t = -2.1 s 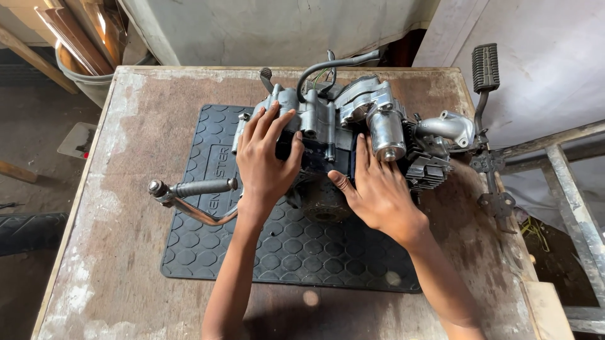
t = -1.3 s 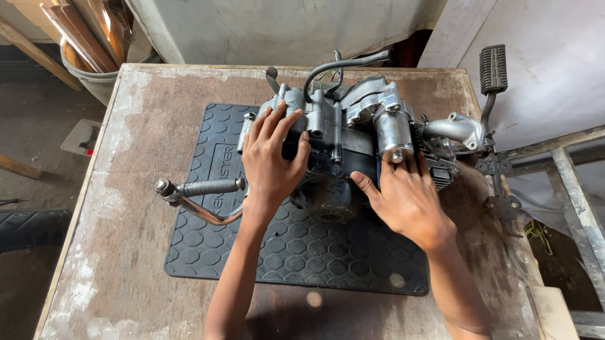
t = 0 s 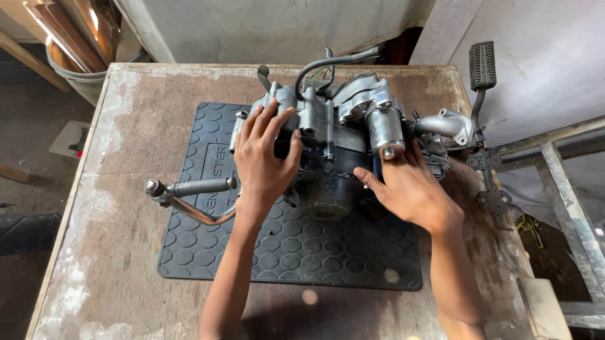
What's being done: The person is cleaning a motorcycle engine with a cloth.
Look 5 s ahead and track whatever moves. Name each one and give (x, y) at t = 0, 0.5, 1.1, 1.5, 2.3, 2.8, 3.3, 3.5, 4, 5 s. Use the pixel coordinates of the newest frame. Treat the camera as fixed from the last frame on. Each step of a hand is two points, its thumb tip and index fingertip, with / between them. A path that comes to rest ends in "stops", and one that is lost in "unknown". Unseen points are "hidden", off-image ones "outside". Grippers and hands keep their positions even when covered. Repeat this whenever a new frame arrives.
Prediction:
dark blue cloth: (378, 168) (377, 169) (370, 179) (360, 177) (365, 168) (358, 165) (356, 163) (361, 166) (358, 161) (363, 168)
right hand: (360, 172)/(391, 157) (357, 170)/(385, 159) (339, 184)/(369, 152) (327, 196)/(357, 154) (316, 205)/(338, 158) (322, 175)/(341, 137) (324, 170)/(339, 134) (311, 188)/(337, 146) (318, 176)/(340, 136) (309, 193)/(338, 147)

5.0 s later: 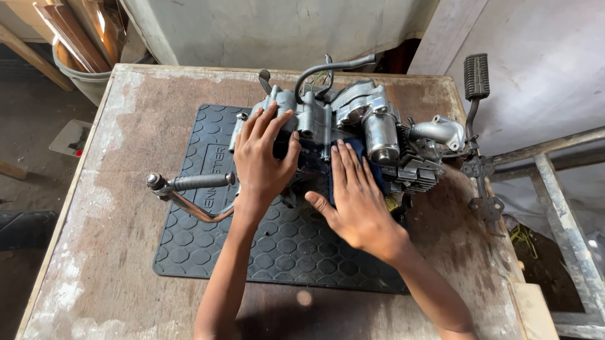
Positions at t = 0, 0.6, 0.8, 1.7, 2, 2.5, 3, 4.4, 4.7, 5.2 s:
dark blue cloth: (357, 168) (356, 168) (352, 164) (355, 166) (355, 166) (354, 169) (356, 165) (356, 166) (353, 171) (341, 168)
right hand: (304, 190)/(334, 148) (303, 195)/(334, 151) (311, 173)/(337, 137) (304, 185)/(334, 146) (301, 187)/(334, 145) (300, 195)/(333, 151) (303, 184)/(335, 143) (303, 182)/(333, 142) (293, 199)/(325, 149) (284, 214)/(303, 159)

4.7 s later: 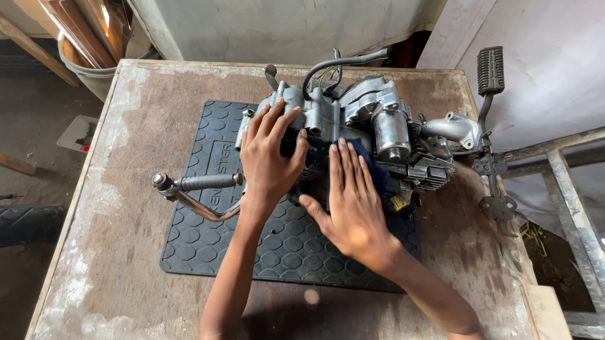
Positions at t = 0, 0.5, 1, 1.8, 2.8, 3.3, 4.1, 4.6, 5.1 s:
dark blue cloth: (361, 168) (349, 166) (343, 170) (333, 162) (335, 161) (335, 159) (335, 161) (355, 162) (347, 171)
left hand: (303, 131)/(298, 108) (303, 131)/(300, 107) (303, 131)/(300, 108) (304, 130)/(300, 107) (305, 130)/(300, 107) (305, 129)/(300, 107) (306, 131)/(302, 110) (360, 171)/(362, 156) (353, 197)/(356, 163)
right hand: (300, 197)/(333, 146) (291, 212)/(310, 156) (309, 191)/(310, 149) (330, 168)/(327, 143) (326, 173)/(330, 137) (324, 170)/(330, 133) (327, 176)/(331, 145) (383, 124)/(378, 118) (384, 125)/(374, 131)

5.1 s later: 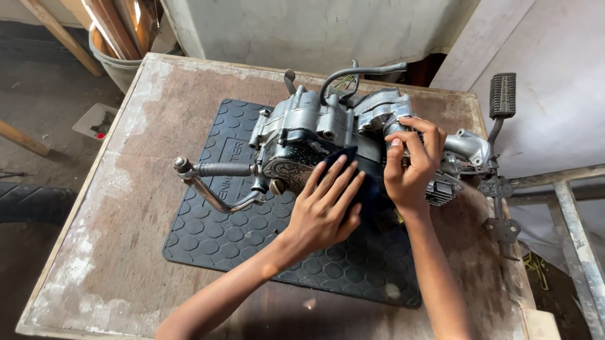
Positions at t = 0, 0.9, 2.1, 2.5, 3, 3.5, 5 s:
dark blue cloth: (355, 178) (316, 158) (346, 202) (348, 197) (336, 201) (348, 190) (330, 187)
left hand: (359, 203)/(365, 171) (328, 170)/(330, 134) (341, 230)/(352, 204) (354, 219)/(367, 193) (329, 223)/(344, 204) (355, 201)/(360, 171) (334, 215)/(348, 194)

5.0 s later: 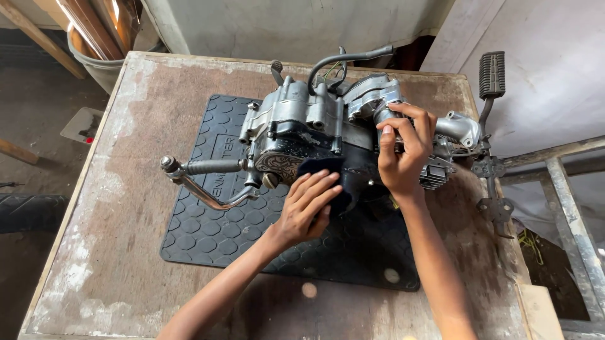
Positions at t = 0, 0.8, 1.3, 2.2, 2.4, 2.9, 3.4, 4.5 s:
dark blue cloth: (323, 179) (316, 186) (343, 177) (322, 185) (341, 178) (331, 180) (331, 178) (352, 172)
left hand: (329, 207)/(342, 185) (330, 211)/(331, 182) (344, 205)/(358, 188) (324, 203)/(319, 190) (350, 199)/(351, 193) (332, 205)/(340, 191) (332, 206)/(343, 188) (356, 201)/(362, 193)

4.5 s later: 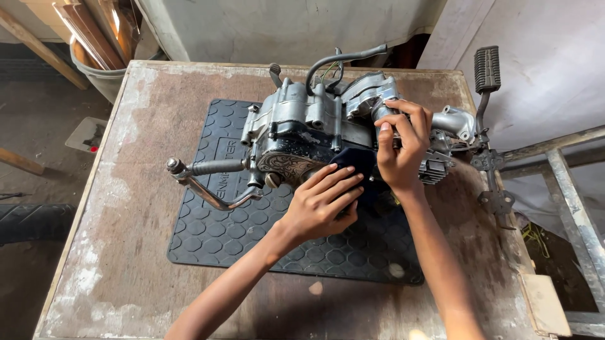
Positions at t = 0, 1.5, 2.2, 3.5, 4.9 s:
dark blue cloth: (352, 170) (348, 167) (345, 171) (312, 188) (352, 166)
left hand: (356, 198)/(362, 190) (357, 190)/(357, 182) (353, 193)/(355, 184) (326, 226)/(319, 186) (355, 210)/(366, 180)

